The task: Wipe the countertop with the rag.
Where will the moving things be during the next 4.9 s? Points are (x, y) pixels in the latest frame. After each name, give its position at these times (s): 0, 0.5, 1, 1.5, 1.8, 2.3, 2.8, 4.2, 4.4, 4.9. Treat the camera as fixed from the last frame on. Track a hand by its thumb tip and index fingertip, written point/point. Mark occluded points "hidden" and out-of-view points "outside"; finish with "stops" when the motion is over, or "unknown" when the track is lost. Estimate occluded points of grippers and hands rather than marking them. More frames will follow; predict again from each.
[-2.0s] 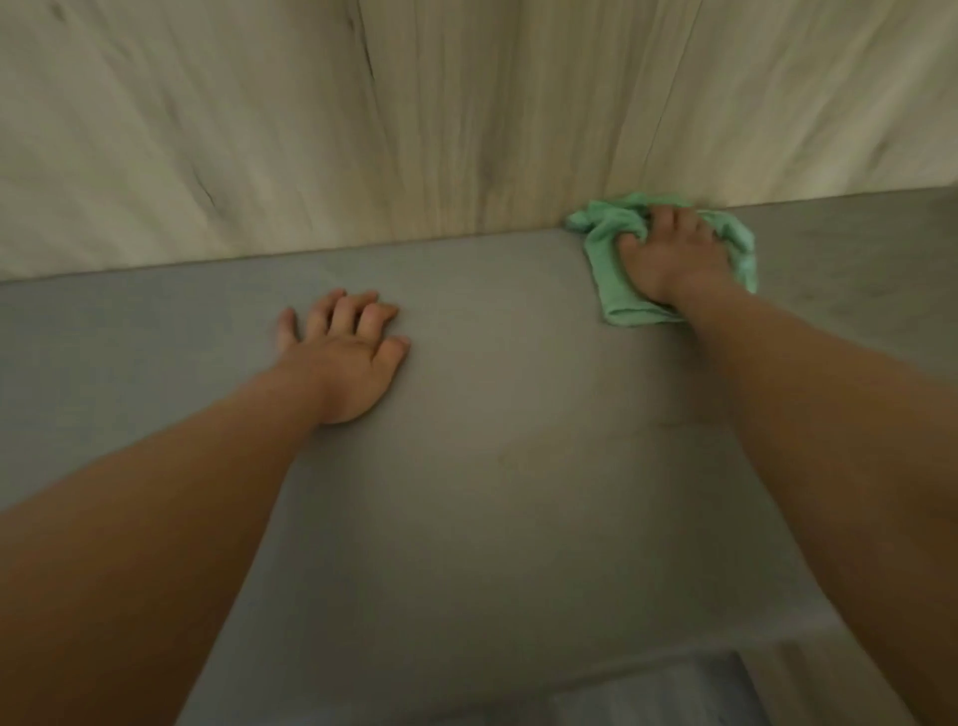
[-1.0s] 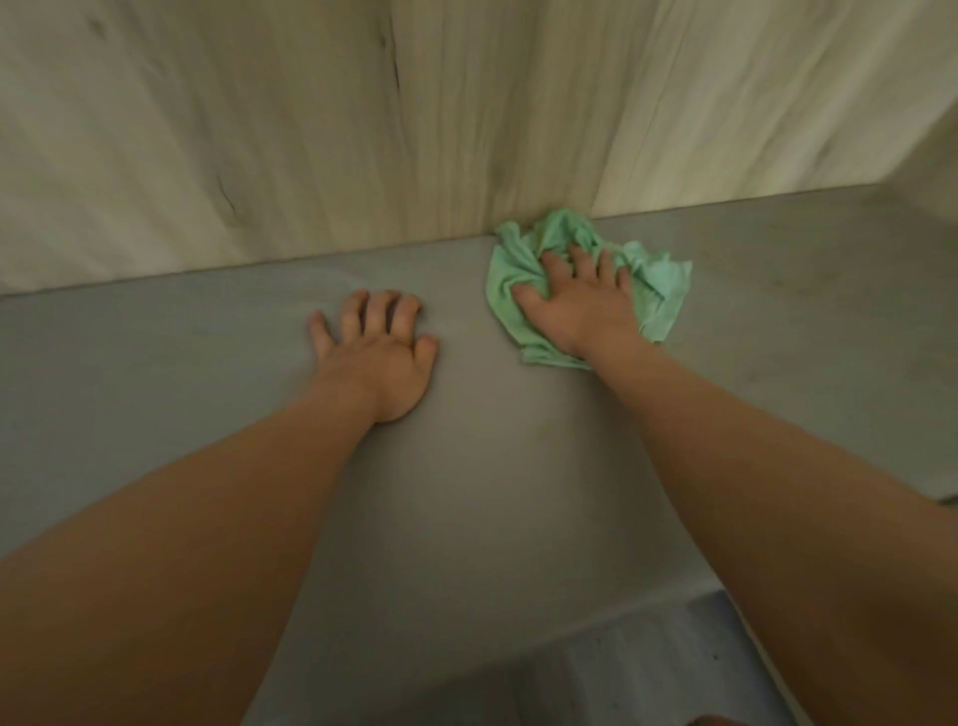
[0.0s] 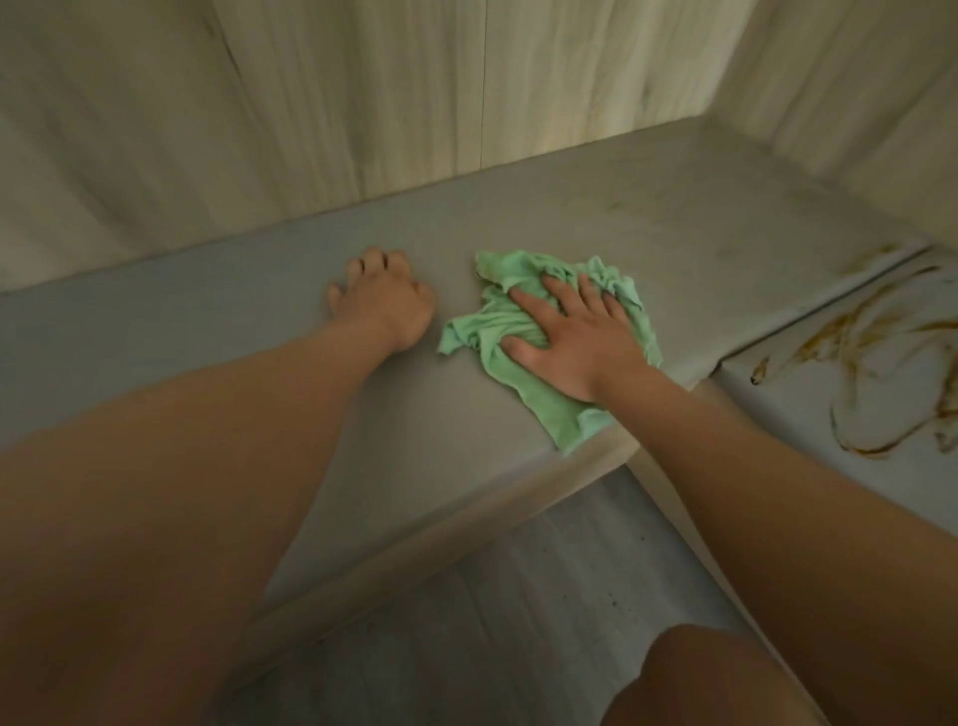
green rag: (554, 341) (549, 266) (541, 336) (517, 370) (501, 211) (498, 329) (509, 388) (538, 291) (427, 306) (312, 325)
left hand: (415, 282)/(397, 275) (448, 259)/(435, 247) (449, 247)/(436, 260) (467, 304)/(468, 310) (419, 103)/(425, 99) (467, 430)/(427, 414) (456, 378)/(443, 394) (374, 319)/(336, 292) (330, 305)/(323, 298) (191, 298)/(173, 312)
right hand: (504, 337)/(516, 287) (509, 252)/(527, 220) (480, 348)/(521, 293) (536, 320)/(530, 309) (560, 91)/(603, 98) (595, 421)/(610, 398) (542, 345)/(560, 349) (456, 280)/(485, 241) (349, 328)/(352, 276) (250, 319)/(250, 274)

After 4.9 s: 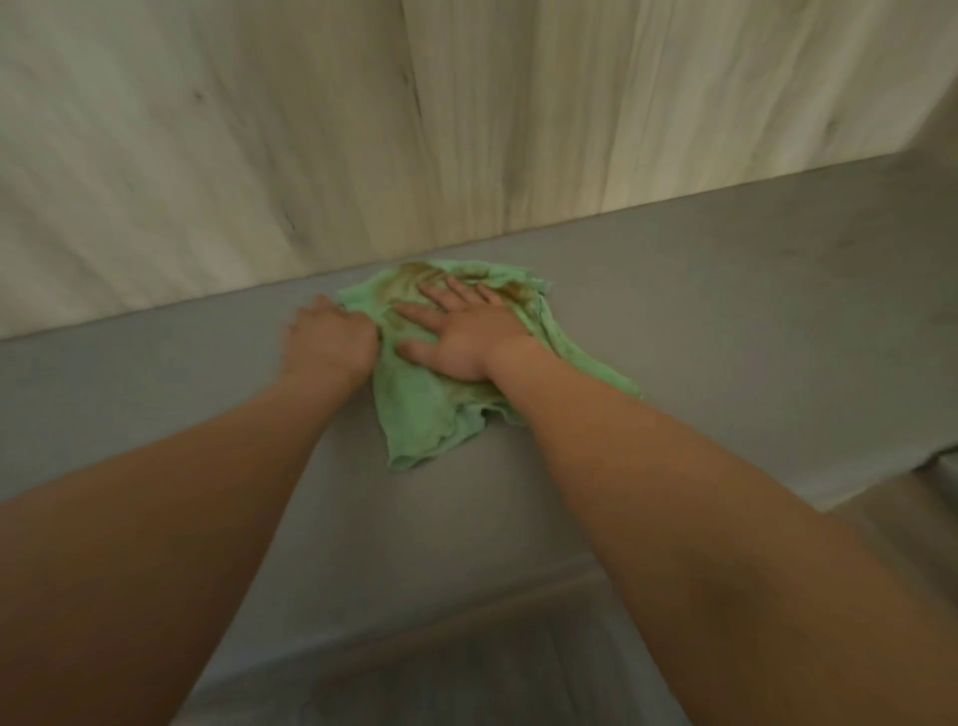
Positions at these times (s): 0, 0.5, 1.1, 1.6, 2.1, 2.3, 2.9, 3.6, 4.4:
green rag: (449, 352) (753, 349) (889, 296) (742, 243) (726, 217) (774, 195) (682, 224) (730, 190) (721, 174)
left hand: (351, 317)/(333, 327) (606, 276)/(581, 274) (680, 285)/(639, 256) stops
right hand: (397, 341)/(400, 298) (695, 326)/(712, 287) (806, 260)/(855, 244) (678, 239)/(686, 213) (690, 202)/(705, 184) (751, 174)/(783, 160) (647, 220)/(660, 198) (758, 148)/(777, 139) (680, 186)/(729, 158)

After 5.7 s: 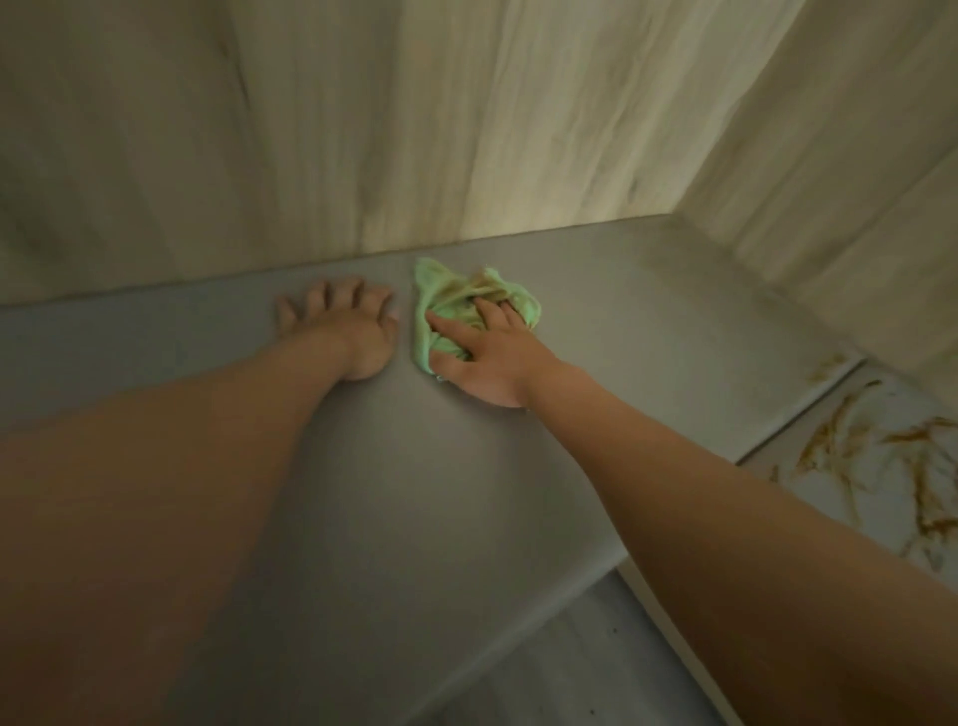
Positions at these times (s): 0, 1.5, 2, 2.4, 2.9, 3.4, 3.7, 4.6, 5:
green rag: (472, 314) (781, 351) (801, 326) (764, 296) (687, 238) (668, 231) (631, 237) (630, 236) (702, 252)
left hand: (389, 310)/(378, 292) (658, 309)/(626, 290) (654, 308)/(624, 288) (643, 280)/(613, 259) (635, 281)/(606, 260) stops
right hand: (434, 356)/(431, 313) (739, 336)/(786, 329) (764, 308)/(807, 306) (746, 279)/(768, 279) (677, 225)/(688, 224) (665, 211)/(663, 226) (626, 230)/(623, 233) (625, 236)/(610, 230) (689, 250)/(683, 242)

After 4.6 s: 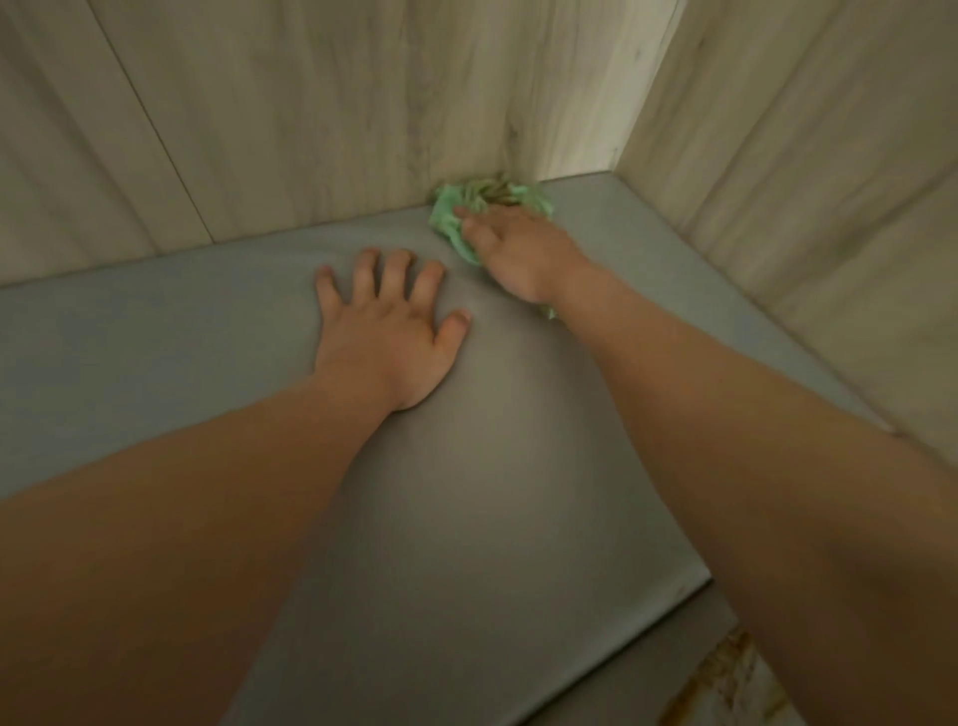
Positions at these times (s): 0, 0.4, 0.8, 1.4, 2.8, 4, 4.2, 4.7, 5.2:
green rag: (489, 222) (629, 238) (517, 329) (524, 408) (306, 259) (652, 517) (661, 508) (531, 597) hidden
left hand: (463, 307)/(437, 270) (461, 306)/(436, 268) (438, 293)/(431, 264) (444, 299)/(435, 267) (226, 331)/(203, 291) (392, 485)/(389, 403) (389, 486)/(386, 403) (258, 526)/(301, 507) unknown
right hand: (468, 224)/(465, 211) (598, 238)/(606, 220) (500, 370)/(486, 326) (493, 475)/(481, 390) (249, 298)/(278, 252) (541, 480)/(683, 483) (543, 465)/(691, 465) (445, 584)/(541, 553) unknown

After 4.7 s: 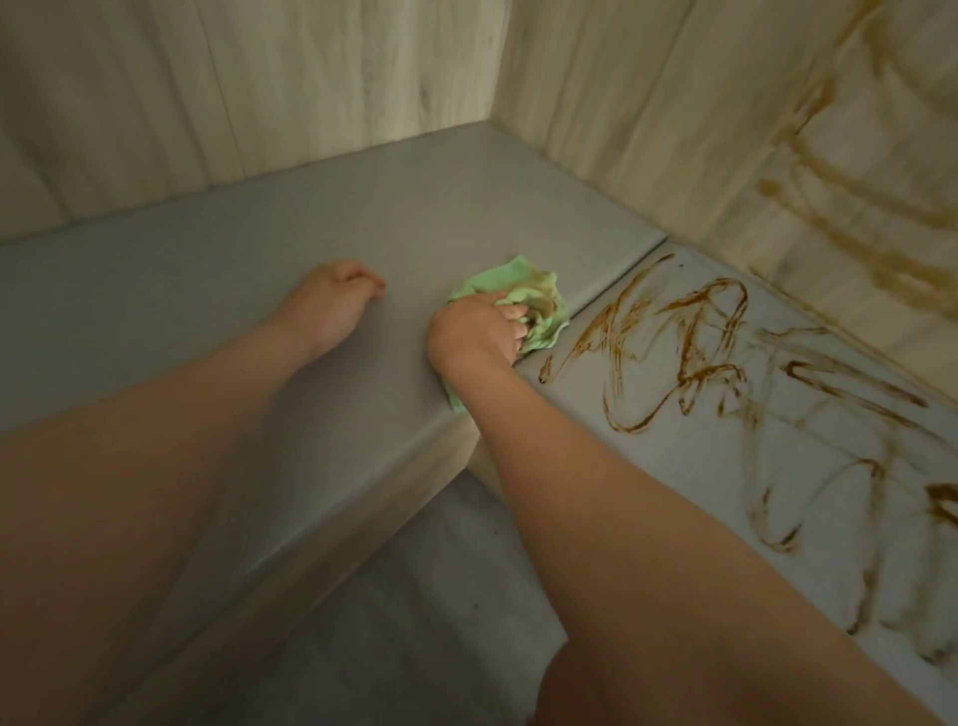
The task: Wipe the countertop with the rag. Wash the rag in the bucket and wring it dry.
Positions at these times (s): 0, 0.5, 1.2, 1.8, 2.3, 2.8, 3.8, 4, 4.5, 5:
green rag: (509, 311) (341, 334) hidden hidden hidden hidden hidden hidden hidden hidden
left hand: (369, 288)/(382, 288) (253, 294)/(263, 277) unknown
right hand: (466, 314)/(508, 295) (313, 254)/(293, 297) unknown

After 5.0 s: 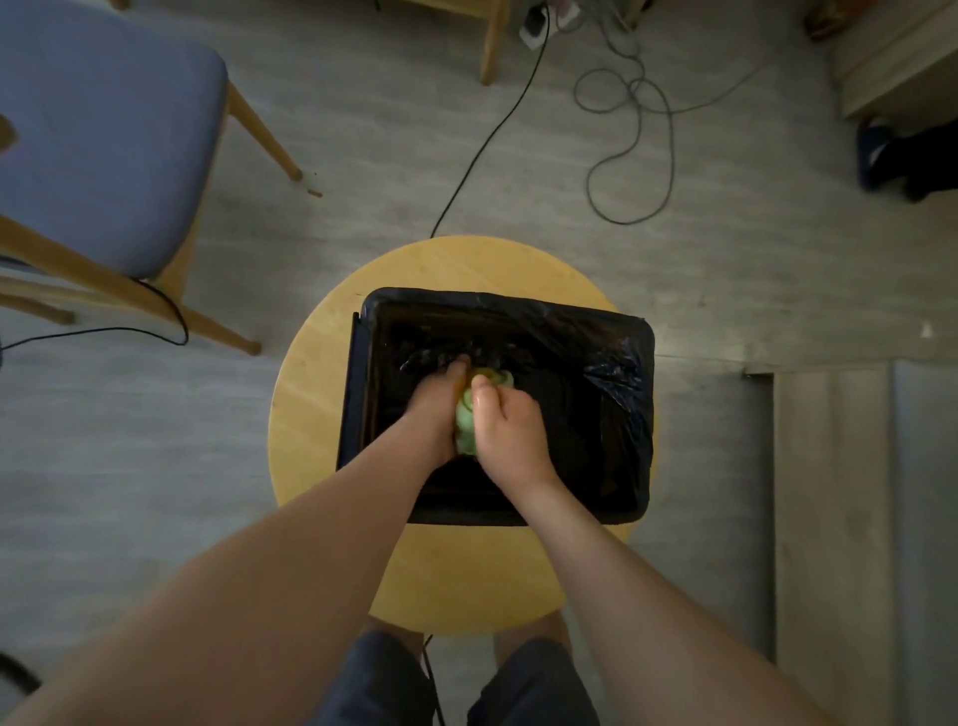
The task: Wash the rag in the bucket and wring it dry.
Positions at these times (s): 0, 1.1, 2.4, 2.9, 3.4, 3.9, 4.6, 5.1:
green rag: (476, 407) (479, 396) (481, 393) (471, 404) (489, 377) (491, 386) (483, 407) (467, 396)
left hand: (471, 358)/(485, 379) (483, 385)/(489, 396) (460, 370)/(457, 376) (482, 379)/(498, 386) (495, 371)/(446, 350) (462, 384)/(453, 374) (451, 389)/(459, 393) (471, 386)/(483, 394)
right hand: (481, 379)/(482, 431) (469, 394)/(475, 433) (517, 363)/(519, 368) (478, 389)/(469, 429) (533, 370)/(512, 376) (531, 355)/(549, 368) (501, 390)/(495, 397) (475, 380)/(473, 413)

